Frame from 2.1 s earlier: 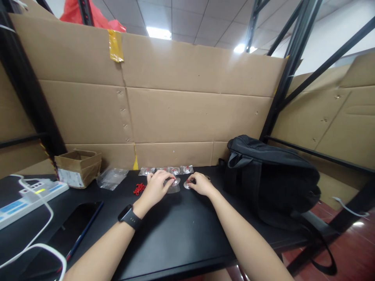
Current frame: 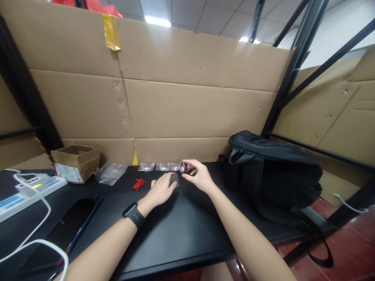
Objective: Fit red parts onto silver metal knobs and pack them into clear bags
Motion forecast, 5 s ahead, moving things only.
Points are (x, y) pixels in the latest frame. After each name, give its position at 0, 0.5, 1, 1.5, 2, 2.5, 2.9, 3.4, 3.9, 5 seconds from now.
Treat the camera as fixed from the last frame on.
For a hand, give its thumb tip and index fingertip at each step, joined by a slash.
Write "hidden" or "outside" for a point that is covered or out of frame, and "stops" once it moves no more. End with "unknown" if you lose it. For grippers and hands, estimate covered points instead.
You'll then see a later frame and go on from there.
silver metal knob: (183, 167) (191, 179) (189, 182) (185, 183) (179, 182) (176, 180) (176, 176) (174, 178) stops
silver metal knob: (185, 167) (192, 178) (190, 181) (185, 183) (180, 181) (177, 180) (176, 176) (174, 178) stops
left hand: (175, 181)/(177, 174) (183, 196)/(186, 187) (181, 193)/(188, 189) (178, 196)/(188, 191) (176, 196)/(183, 189) (174, 195)/(183, 188) (172, 199)/(183, 191) (166, 188)/(177, 180) (172, 182)/(171, 183) (171, 181)/(171, 183)
right hand: (184, 175)/(182, 162) (192, 183)/(189, 172) (190, 187)/(190, 180) (190, 185)/(188, 182) (183, 185)/(181, 180) (181, 182)/(182, 182) (181, 179)/(184, 173) (187, 176)/(184, 173) (182, 180)/(182, 181) (182, 179)/(180, 181)

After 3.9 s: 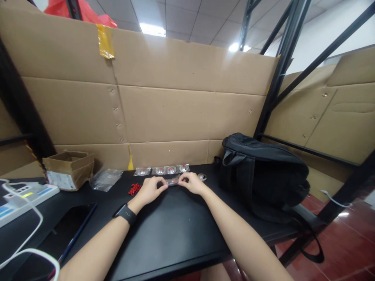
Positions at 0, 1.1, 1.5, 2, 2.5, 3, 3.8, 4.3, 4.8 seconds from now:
silver metal knob: (172, 182) (171, 182) (171, 181) (153, 166) hidden hidden hidden hidden hidden
silver metal knob: (172, 182) (171, 182) (171, 181) (153, 166) hidden hidden hidden hidden hidden
small clear plastic bag: (172, 182) (171, 183) (170, 182) (150, 166) stops
small clear plastic bag: hidden hidden hidden hidden (104, 171) (150, 165) (168, 179) stops
silver metal knob: (202, 177) (202, 177) (202, 177) (202, 177) (202, 177) (202, 175) (201, 175) (194, 168) (177, 174)
small red plastic part: hidden hidden hidden hidden hidden hidden hidden (141, 174) (170, 175)
left hand: (168, 185)/(167, 187) (166, 184)/(166, 187) (166, 183)/(166, 187) (118, 181)/(118, 173) (111, 177)/(114, 173) (149, 172)/(153, 173) (135, 185)/(138, 183) (140, 175)/(139, 176) (171, 176)/(171, 174)
right hand: (178, 183)/(178, 184) (178, 182)/(176, 185) (175, 185)/(175, 179) (156, 168)/(155, 164) (173, 165)/(171, 161) (202, 180)/(201, 170) (202, 179)/(198, 173) (194, 172)/(193, 165) (176, 180)/(177, 168)

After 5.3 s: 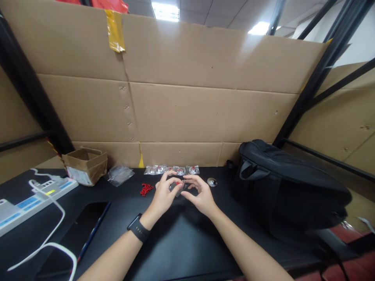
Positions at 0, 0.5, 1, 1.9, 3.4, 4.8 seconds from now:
silver metal knob: (185, 184) (184, 185) (182, 186) (203, 190) (204, 195) (204, 195)
silver metal knob: (212, 182) (212, 182) (212, 182) hidden (205, 172) (185, 184)
small red plastic part: (179, 183) (179, 186) (184, 185) (205, 186) (207, 195) (207, 195)
small red plastic part: hidden hidden hidden hidden (163, 174) (182, 187)
left hand: (181, 183)/(182, 184) (183, 185)/(184, 185) (182, 182)/(183, 182) (187, 199)/(192, 190) (165, 177)/(166, 178) (181, 187)/(183, 187)
right hand: (183, 194)/(186, 178) (182, 194)/(185, 183) (187, 187)/(185, 188) (204, 184)/(202, 182) (204, 178)/(205, 169) (184, 195)/(187, 180)

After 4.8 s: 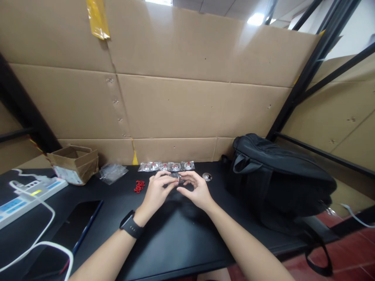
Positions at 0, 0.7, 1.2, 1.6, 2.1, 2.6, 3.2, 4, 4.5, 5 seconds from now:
silver metal knob: (179, 180) (178, 181) (179, 182) (179, 183) (184, 216) (181, 218) (182, 204) (181, 204) (180, 179) (179, 180)
small red plastic part: (176, 183) (175, 183) (176, 182) (175, 187) (174, 193) (174, 193) (173, 193) (169, 184) (173, 180) (175, 182)
left hand: (176, 182)/(178, 182) (174, 181)/(176, 182) (176, 181)/(177, 182) (178, 182)/(178, 184) (170, 181)/(173, 183) (174, 195)/(177, 197) (172, 193)/(175, 194) (170, 184)/(170, 184) (173, 180)/(175, 181) (177, 182)/(177, 180)
right hand: (178, 190)/(181, 175) (178, 192)/(181, 176) (182, 184)/(180, 183) (184, 184)/(181, 185) (187, 187)/(186, 186) (186, 231)/(175, 214) (187, 212)/(181, 199) (186, 215)/(178, 200) (182, 188)/(183, 174) (179, 188)/(182, 175)

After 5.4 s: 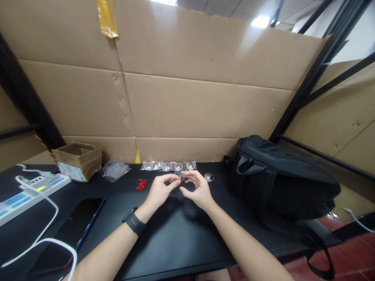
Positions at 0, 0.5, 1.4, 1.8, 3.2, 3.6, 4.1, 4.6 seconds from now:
silver metal knob: hidden hidden hidden hidden (200, 190) (197, 188) (187, 180) (183, 180)
silver metal knob: (182, 180) (181, 180) (180, 179) (180, 180) (180, 201) (181, 193) (179, 180) (181, 180)
small red plastic part: hidden hidden hidden hidden (203, 187) (202, 185) (192, 178) (187, 179)
small red plastic part: (178, 181) (178, 182) (175, 182) (177, 181) (179, 196) (178, 189) (175, 177) (177, 177)
left hand: (180, 181)/(181, 179) (178, 181)/(179, 181) (179, 181)/(180, 182) (181, 181)/(181, 182) (181, 197)/(180, 198) (179, 190)/(179, 191) (176, 178)/(176, 179) (180, 179)/(180, 181)
right hand: (182, 189)/(185, 175) (181, 189)/(184, 175) (180, 190)/(184, 176) (184, 184)/(182, 182) (204, 190)/(202, 188) (201, 186)/(201, 188) (191, 180)/(191, 181) (186, 181)/(184, 173)

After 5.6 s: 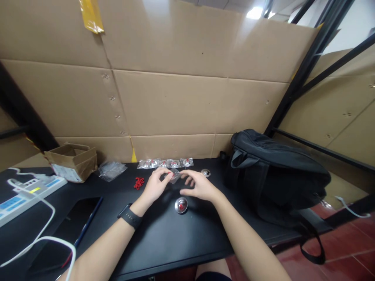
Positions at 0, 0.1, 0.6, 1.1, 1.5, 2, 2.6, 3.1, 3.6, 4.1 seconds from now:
silver metal knob: (181, 205) (181, 205) (181, 202) (181, 177) (178, 179) (179, 177) (180, 178) (181, 179) (181, 179) (196, 177)
silver metal knob: (174, 177) (174, 178) (171, 177) (178, 177) (177, 179) (178, 177) (179, 178) (180, 179) (180, 179) (195, 178)
small red plastic part: (182, 206) (182, 206) (183, 202) (184, 179) (184, 179) (185, 179) (186, 179) (186, 180) (185, 179) (200, 176)
left hand: (173, 174)/(173, 176) (171, 175)/(171, 176) (169, 172)/(169, 176) (176, 176)/(177, 178) (175, 177)/(176, 178) (176, 177)/(176, 178) (178, 180)/(179, 180) (178, 179)/(179, 179) (178, 179)/(179, 178) (183, 194)/(187, 186)
right hand: (182, 196)/(178, 174) (188, 208)/(179, 178) (182, 199)/(180, 198) (183, 177)/(183, 171) (181, 177)/(179, 172) (182, 177)/(179, 172) (181, 188)/(179, 174) (182, 188)/(179, 173) (182, 186)/(179, 172) (193, 182)/(193, 177)

